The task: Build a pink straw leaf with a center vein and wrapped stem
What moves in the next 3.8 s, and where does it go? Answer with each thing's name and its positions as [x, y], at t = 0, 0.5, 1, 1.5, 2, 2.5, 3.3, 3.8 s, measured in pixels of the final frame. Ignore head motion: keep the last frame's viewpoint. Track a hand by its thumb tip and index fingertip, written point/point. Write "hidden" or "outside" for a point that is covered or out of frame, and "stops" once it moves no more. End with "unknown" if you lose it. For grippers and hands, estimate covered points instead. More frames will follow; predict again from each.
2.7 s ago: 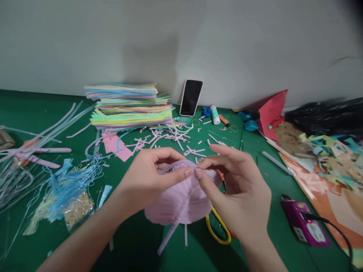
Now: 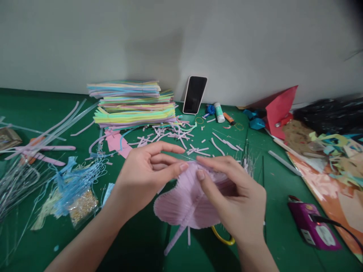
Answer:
pink pipe-cleaner leaf with stem: [192, 199] [191, 197] [190, 197] [187, 197] [188, 197] [189, 198] [178, 191] [170, 191]
left hand: [190, 165]/[183, 154] [189, 170]/[181, 150] [189, 178]/[183, 150] [192, 175]/[182, 150] [195, 174]/[184, 150] [191, 177]/[182, 150] [179, 168]/[170, 148] [170, 163]/[165, 151]
right hand: [200, 174]/[200, 157] [207, 177]/[214, 159] [205, 179]/[210, 158] [204, 180]/[211, 160] [210, 171]/[220, 156] [240, 161]/[228, 170] [244, 156]/[230, 178] [182, 192]/[187, 198]

